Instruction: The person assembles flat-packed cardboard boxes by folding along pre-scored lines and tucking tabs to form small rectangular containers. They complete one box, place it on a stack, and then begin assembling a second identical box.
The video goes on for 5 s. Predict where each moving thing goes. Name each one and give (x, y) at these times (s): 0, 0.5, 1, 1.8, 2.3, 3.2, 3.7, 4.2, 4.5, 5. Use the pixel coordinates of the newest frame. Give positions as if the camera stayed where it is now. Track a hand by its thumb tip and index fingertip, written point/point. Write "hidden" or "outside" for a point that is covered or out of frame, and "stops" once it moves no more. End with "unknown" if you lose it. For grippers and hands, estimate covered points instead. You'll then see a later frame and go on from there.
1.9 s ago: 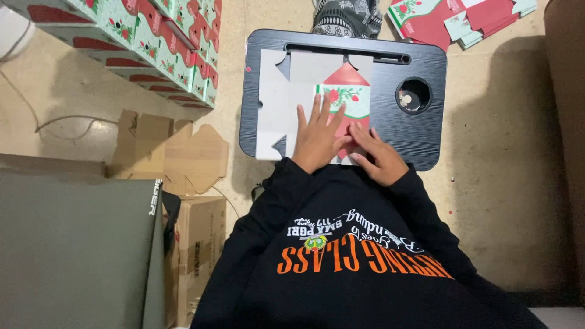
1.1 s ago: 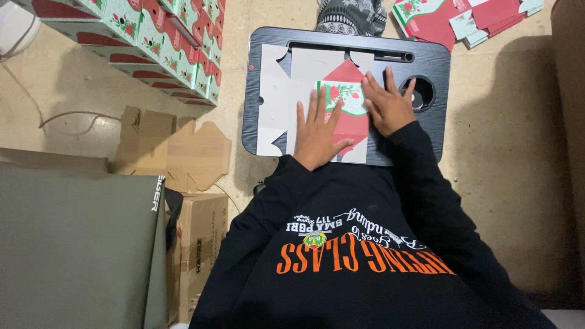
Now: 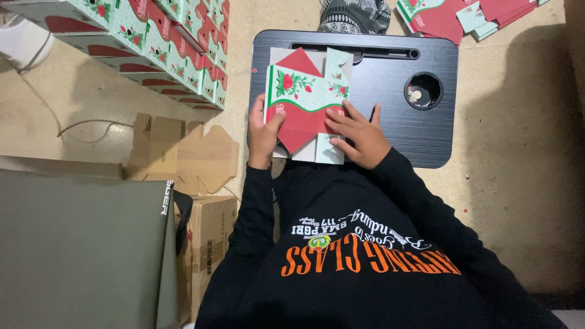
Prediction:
red and mint floral cardboard box: (309, 105) (310, 106) (296, 87) (343, 78) (345, 79) (347, 83) (349, 83) (344, 79) (337, 78) (342, 81)
left hand: (285, 113)/(279, 97) (280, 111)/(271, 97) (274, 105)/(277, 104) (330, 157)/(334, 155) (365, 147)/(364, 120) (365, 161)/(357, 111) (363, 169)/(358, 113) (368, 166)/(356, 110) (358, 143)/(348, 110) (329, 156)/(340, 122)
right hand: (331, 142)/(323, 121) (349, 124)/(342, 102) (348, 142)/(347, 108) (374, 127)/(381, 109) (356, 146)/(355, 119) (370, 148)/(368, 121) (368, 171)/(361, 147) (374, 126)/(370, 101) (374, 144)/(370, 122) (362, 143)/(364, 114)

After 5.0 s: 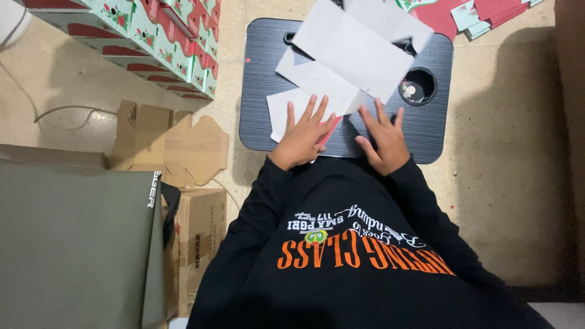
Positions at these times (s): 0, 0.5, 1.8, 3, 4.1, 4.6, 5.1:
red and mint floral cardboard box: (338, 73) (340, 78) (331, 82) (333, 95) (333, 91) stops
left hand: (323, 150)/(335, 116) (353, 145)/(360, 110) (336, 122)/(323, 108) (334, 132)/(327, 119) (334, 130)/(328, 111) (333, 129)/(346, 116) (334, 130)/(345, 119)
right hand: (357, 138)/(360, 107) (341, 136)/(335, 108) (363, 154)/(366, 125) (404, 132)/(417, 107) (407, 108)/(412, 76) (360, 144)/(358, 93) (351, 149)/(358, 88)

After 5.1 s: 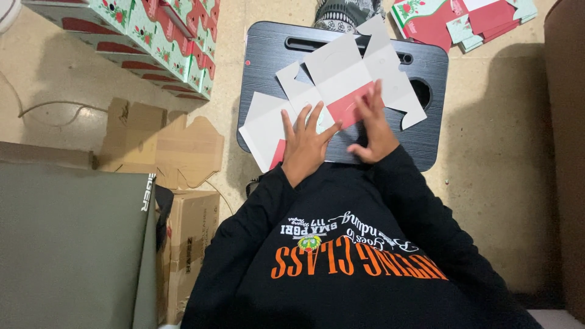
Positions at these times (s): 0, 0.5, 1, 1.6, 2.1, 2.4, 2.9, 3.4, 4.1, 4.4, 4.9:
red and mint floral cardboard box: (329, 96) (308, 107) (295, 104) (302, 103) (303, 104) (303, 104) (303, 103) (312, 99) (306, 91) (331, 73) (329, 69)
left hand: (330, 136)/(341, 125) (326, 131)/(318, 127) (318, 134)/(339, 119) (326, 150)/(351, 143) (331, 153)/(355, 148) (333, 152)/(356, 148) (348, 152)/(351, 148) (348, 157)/(344, 150) (343, 147)/(345, 141) (333, 134)/(343, 115) (338, 140)/(341, 121)
right hand: (346, 155)/(355, 95) (343, 163)/(348, 105) (381, 175)/(382, 138) (370, 137)/(377, 131) (359, 138)/(387, 111) (364, 134)/(389, 111) (371, 140)/(415, 108) (362, 161)/(402, 100) (364, 152)/(367, 132) (350, 160)/(351, 139) (340, 163)/(341, 150)

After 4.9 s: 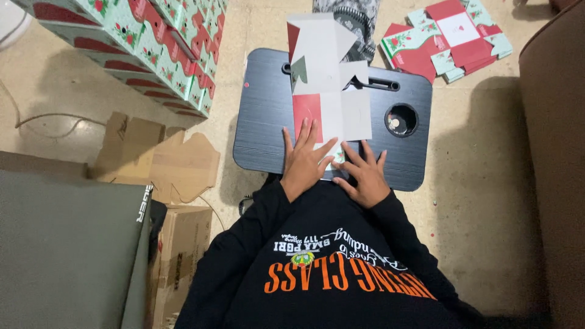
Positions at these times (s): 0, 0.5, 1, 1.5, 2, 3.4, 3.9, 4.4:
red and mint floral cardboard box: (324, 91) (331, 95) (345, 99) (345, 102) (345, 103) (316, 118) (323, 120) (325, 123)
left hand: (333, 158)/(336, 140) (327, 160)/(338, 151) (323, 171)/(330, 136) (322, 170)/(332, 148) (322, 169)/(332, 147) (333, 159)/(328, 132) (335, 165)/(339, 136) (335, 165)/(337, 146)
right hand: (334, 180)/(335, 168) (359, 182)/(355, 170) (342, 169)/(337, 146) (345, 171)/(337, 159) (359, 132)/(356, 122) (345, 189)/(344, 166) (337, 164)/(335, 138) (354, 157)/(352, 131)

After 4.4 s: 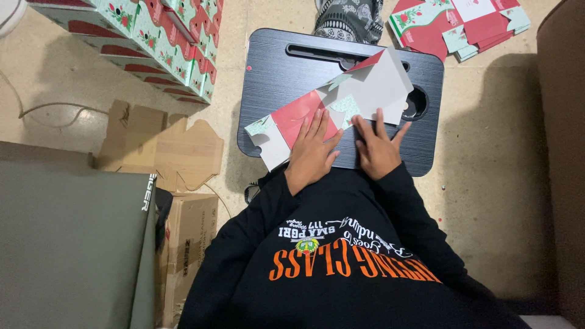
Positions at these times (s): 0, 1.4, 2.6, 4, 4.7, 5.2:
red and mint floral cardboard box: (329, 108) (307, 124) (305, 95) (296, 103) (288, 96) (291, 98)
left hand: (339, 151)/(342, 131) (339, 155)/(345, 137) (343, 126)/(347, 113) (330, 127)/(345, 119) (354, 147)/(336, 132) (354, 150)/(338, 132)
right hand: (359, 142)/(357, 115) (342, 150)/(344, 121) (350, 114)/(355, 111) (363, 128)/(380, 110) (352, 147)/(357, 132) (359, 135)/(360, 128)

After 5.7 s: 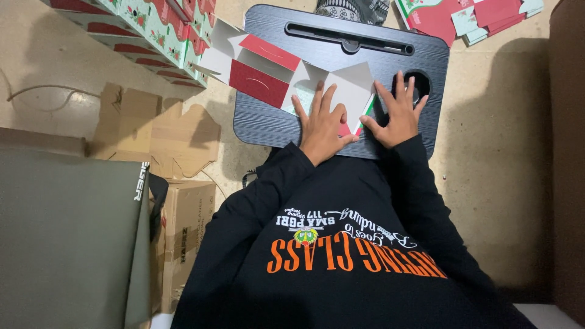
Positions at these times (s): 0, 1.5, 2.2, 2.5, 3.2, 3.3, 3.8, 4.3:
red and mint floral cardboard box: (292, 82) (339, 81) (352, 97) (350, 95) (361, 91) (357, 92) (362, 102) (371, 105)
left hand: (357, 139)/(341, 123) (304, 105)/(294, 104) (308, 112)/(310, 111) (309, 113)/(312, 112) (333, 132)/(329, 140) (335, 135)/(331, 141) (314, 128)/(308, 104) (321, 124)/(319, 110)
right hand: (359, 118)/(375, 83) (411, 103)/(416, 98) (361, 114)/(365, 108) (367, 115)/(396, 92) (368, 117)/(372, 113) (366, 118)/(366, 114) (382, 120)/(383, 110) (386, 120)/(402, 108)

